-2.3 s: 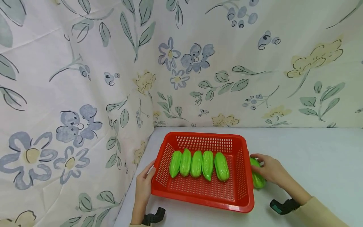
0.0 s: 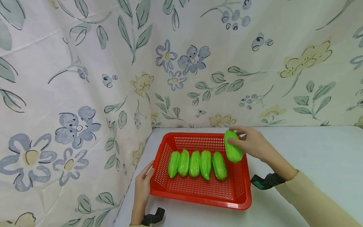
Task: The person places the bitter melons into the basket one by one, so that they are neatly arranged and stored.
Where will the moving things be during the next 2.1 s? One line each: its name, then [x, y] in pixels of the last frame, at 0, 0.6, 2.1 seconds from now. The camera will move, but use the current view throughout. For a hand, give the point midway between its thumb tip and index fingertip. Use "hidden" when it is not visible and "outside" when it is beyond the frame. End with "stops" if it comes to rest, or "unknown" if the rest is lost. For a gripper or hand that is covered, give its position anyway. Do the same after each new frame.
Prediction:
green bitter melon: [233, 146] [226, 152] [229, 170]
right hand: [229, 136] [220, 142] [222, 158]

